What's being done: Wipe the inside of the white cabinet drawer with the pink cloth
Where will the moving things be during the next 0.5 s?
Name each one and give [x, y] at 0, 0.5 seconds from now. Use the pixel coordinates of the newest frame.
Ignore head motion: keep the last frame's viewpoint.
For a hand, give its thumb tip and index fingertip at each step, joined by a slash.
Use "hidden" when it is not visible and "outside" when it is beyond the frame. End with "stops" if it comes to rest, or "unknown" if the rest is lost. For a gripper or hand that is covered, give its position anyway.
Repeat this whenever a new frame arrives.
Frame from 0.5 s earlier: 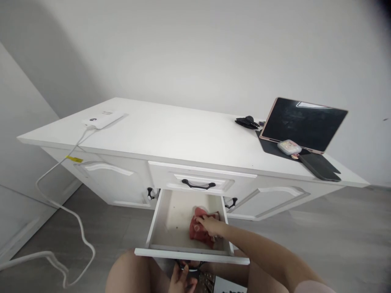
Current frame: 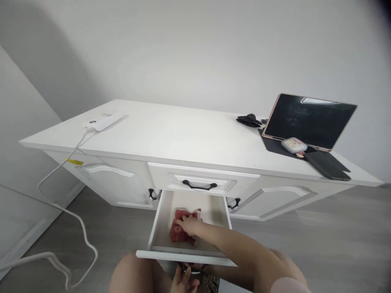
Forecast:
pink patterned cloth: [185, 226] [200, 204]
right hand: [191, 235]/[177, 224] [194, 207]/[193, 201]

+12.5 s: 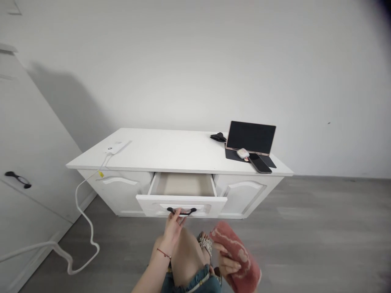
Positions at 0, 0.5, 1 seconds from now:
pink patterned cloth: [237, 257] [208, 193] [169, 212]
white drawer with black handle: [182, 204] [180, 216] [177, 225]
left hand: [181, 209]/[177, 212] [179, 223]/[174, 224] [178, 231]/[175, 232]
right hand: [217, 239]/[223, 251] [201, 188]/[200, 187] [166, 213]/[160, 198]

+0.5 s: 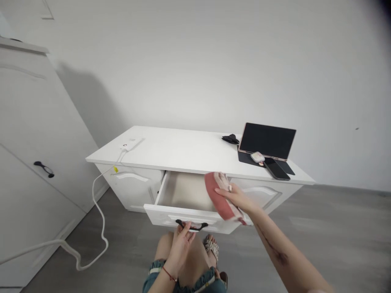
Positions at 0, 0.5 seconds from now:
pink patterned cloth: [222, 196] [179, 211]
white drawer with black handle: [192, 217] [190, 225]
left hand: [190, 223]/[185, 224] [190, 232]/[186, 232]
right hand: [216, 190]/[213, 189] [177, 212]/[171, 196]

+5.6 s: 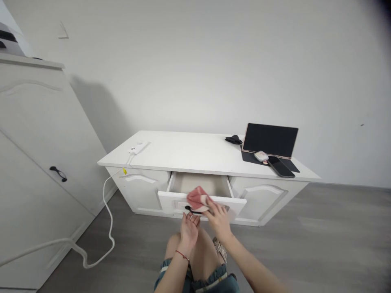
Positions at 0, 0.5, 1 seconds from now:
pink patterned cloth: [199, 199] [230, 219] [177, 211]
left hand: [186, 211]/[192, 213] [189, 217]/[192, 216] [172, 235]/[171, 233]
right hand: [208, 215]/[201, 210] [227, 215]/[233, 211] [180, 206]/[172, 210]

